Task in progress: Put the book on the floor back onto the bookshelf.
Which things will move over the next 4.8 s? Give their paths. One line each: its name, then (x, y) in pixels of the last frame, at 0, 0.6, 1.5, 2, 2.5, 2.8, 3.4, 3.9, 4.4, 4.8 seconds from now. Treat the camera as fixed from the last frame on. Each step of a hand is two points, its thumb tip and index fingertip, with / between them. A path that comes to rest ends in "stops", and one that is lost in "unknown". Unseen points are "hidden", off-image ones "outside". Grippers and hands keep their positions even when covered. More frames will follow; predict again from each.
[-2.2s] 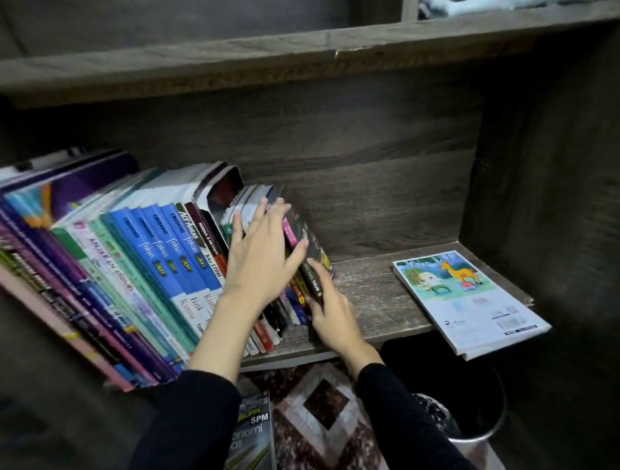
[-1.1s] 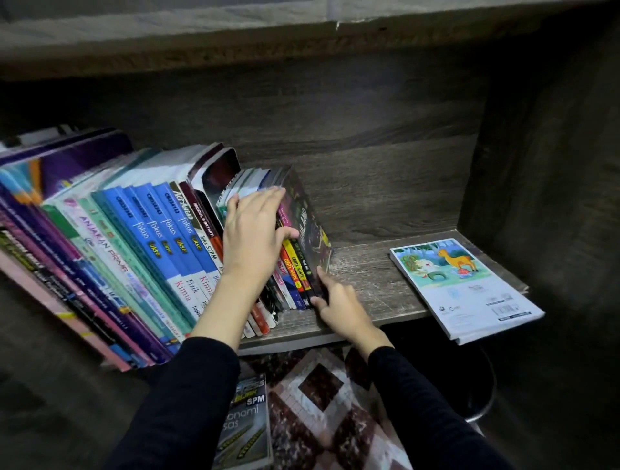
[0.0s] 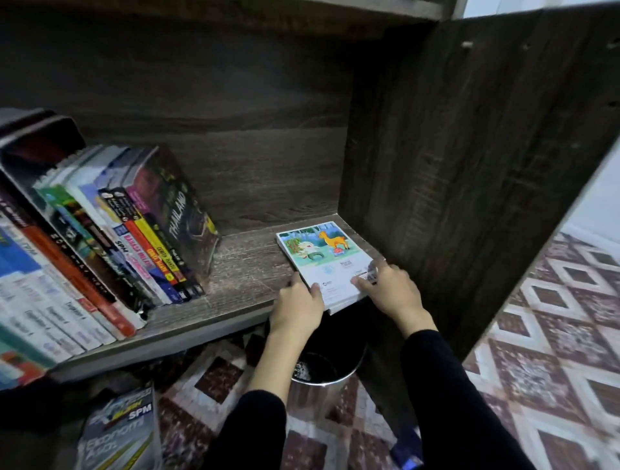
yellow comic book with cartoon animals on the back: (327, 262) (314, 276) (206, 199) (162, 209) (179, 224) (180, 219) stops
lilac comic book with cartoon characters: hidden (318, 258) (318, 258) (318, 258) (318, 258) (318, 258) (318, 258) (318, 258) (325, 262) (329, 265)
left hand: (314, 283)/(301, 280) (314, 284)/(289, 262) (161, 164)/(116, 122) (181, 219)/(117, 150) (177, 230)/(137, 167) (171, 228)/(136, 174) (171, 224)/(136, 174) (210, 271)/(210, 247) (296, 284)/(290, 282) (322, 278)/(299, 266)
right hand: (353, 277)/(374, 266) (321, 274)/(342, 252) (225, 239)/(241, 188) (177, 276)/(175, 226) (213, 298)/(200, 262) (216, 289)/(205, 266) (215, 284)/(206, 265) (254, 277)/(249, 267) (358, 265)/(362, 257) (344, 288)/(366, 257)

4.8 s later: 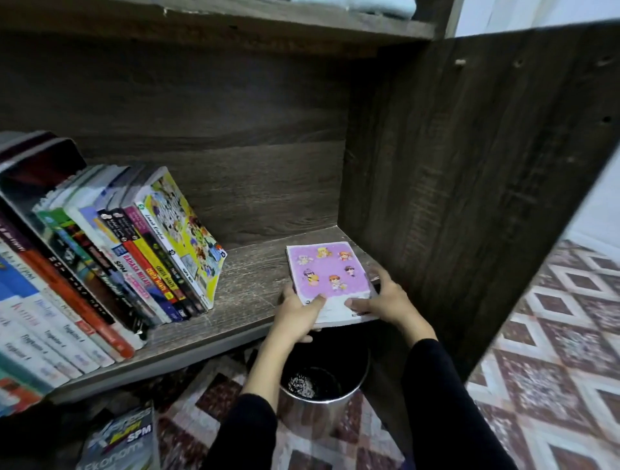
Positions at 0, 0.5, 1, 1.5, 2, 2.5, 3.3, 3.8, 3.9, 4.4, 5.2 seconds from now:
lilac comic book with cartoon characters: (329, 281) (327, 296) (315, 230) (194, 231) (179, 235) (190, 243) (193, 237) stops
grey Ekonomi Asas book: (121, 446) (121, 446) (121, 446) (121, 446) (121, 446) (121, 446) (121, 446) (121, 446) (121, 446) (121, 446) (122, 461)
left hand: (323, 293)/(299, 281) (319, 304)/(300, 275) (298, 251)/(284, 218) (213, 207)/(143, 149) (193, 243)/(147, 191) (189, 250)/(145, 184) (186, 244)/(138, 182) (118, 360)/(104, 338) (103, 398)/(85, 380) outside outside
right hand: (346, 302)/(367, 270) (331, 304)/(346, 268) (318, 246)/(354, 198) (203, 275)/(217, 231) (184, 295)/(193, 252) (211, 320)/(215, 294) (213, 303)/(218, 283) (180, 348)/(182, 335) (165, 374)/(168, 358) (150, 467)/(160, 452) outside/(153, 444)

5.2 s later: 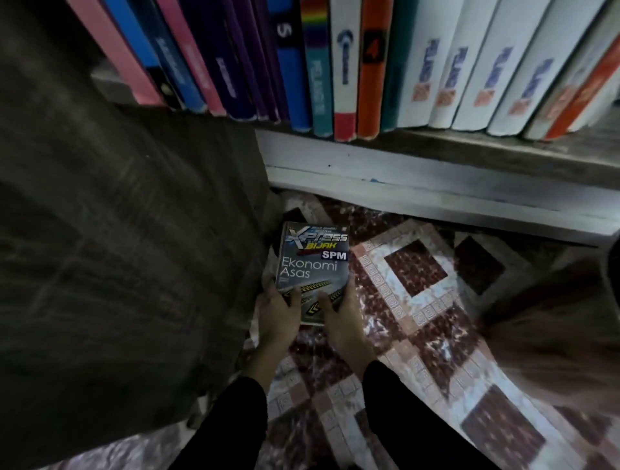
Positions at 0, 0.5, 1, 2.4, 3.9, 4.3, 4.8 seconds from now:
grey Ekonomi Asas book: (313, 271) (323, 317) (369, 297) hidden hidden hidden hidden
thick purple novel: hidden (327, 381) (362, 365) outside hidden outside outside
left hand: (296, 284)/(270, 272) (310, 327)/(287, 297) (349, 301)/(334, 258) unknown
right hand: (314, 290)/(340, 272) (335, 328)/(358, 294) (380, 304)/(410, 263) unknown

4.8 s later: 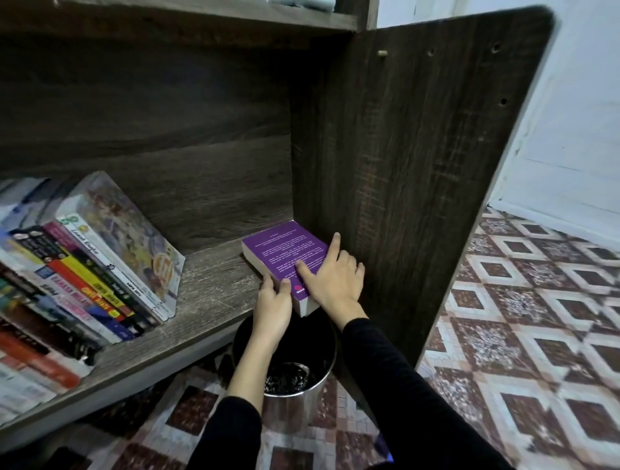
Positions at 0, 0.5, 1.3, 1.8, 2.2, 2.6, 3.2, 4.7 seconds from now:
thick purple novel: (289, 258) (280, 284) (227, 216) (100, 232) (85, 251) (110, 258) (126, 246) (132, 255)
left hand: (287, 277)/(282, 266) (257, 277)/(261, 264) (193, 228)/(172, 207) (165, 208)/(107, 161) (142, 243)/(103, 193) (139, 242)/(105, 203) (134, 236)/(100, 197) (291, 294)/(273, 285)
right hand: (298, 256)/(343, 231) (274, 283)/(300, 276) (248, 232)/(284, 189) (150, 273)/(174, 231) (134, 303)/(149, 250) (185, 315)/(186, 283) (194, 298)/(193, 277) (317, 279)/(332, 260)

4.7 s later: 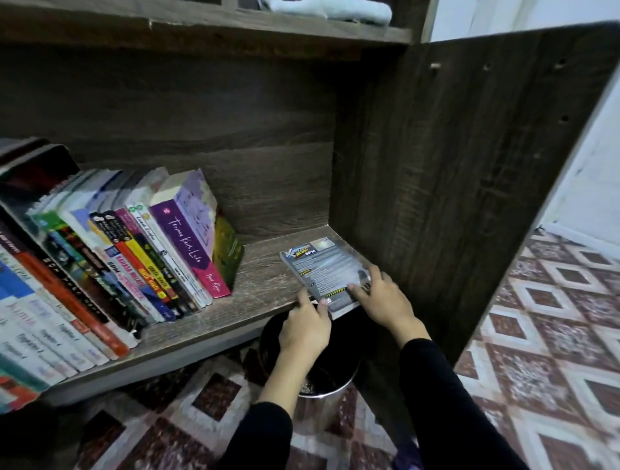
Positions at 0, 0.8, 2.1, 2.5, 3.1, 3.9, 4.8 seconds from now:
grey Ekonomi Asas book: (329, 275) (330, 296) (204, 226) (208, 228) (221, 225) (314, 215) (373, 215)
thick purple novel: (199, 235) (199, 235) (199, 235) (199, 235) (199, 231) (301, 212) (350, 209)
left hand: (321, 297)/(305, 286) (320, 297)/(293, 275) (217, 233)/(189, 178) (211, 230)/(183, 183) (213, 232)/(193, 181) (307, 215)/(297, 177) (355, 210)/(337, 189)
right hand: (348, 285)/(365, 268) (334, 298)/(354, 269) (216, 283)/(210, 241) (215, 287)/(228, 248) (202, 282)/(235, 242) (284, 267)/(306, 242) (326, 252)/(353, 242)

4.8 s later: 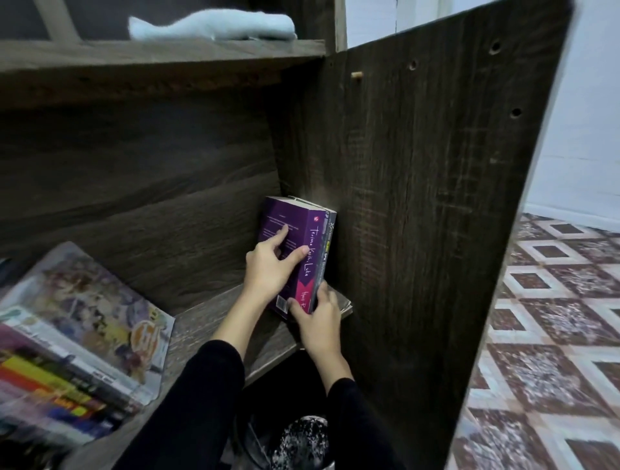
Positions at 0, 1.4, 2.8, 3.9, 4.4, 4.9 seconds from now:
dark Thailand comic book: (63, 368) (68, 345) (243, 280) (275, 265) stops
yellow comic book with cartoon animals on the back: (73, 360) (12, 374) (242, 275) (281, 268) (281, 257) (281, 257)
lilac comic book with cartoon characters: (95, 320) (102, 337) (256, 267) (289, 265) (289, 255) (289, 255)
grey Ekonomi Asas book: (324, 257) (275, 294) stops
thick purple novel: (295, 254) (270, 288) stops
yellow and black paperback: (50, 383) outside (212, 283) (244, 263) (241, 268) (241, 268)
left hand: (308, 246)/(285, 224) (116, 399)/(50, 382) (252, 330)/(223, 307) (275, 312)/(251, 286) (175, 402)/(160, 400) outside
right hand: (288, 298)/(319, 278) outside (227, 244)/(242, 234) (307, 241)/(301, 213) (268, 304)/(273, 293) (91, 384)/(110, 360)

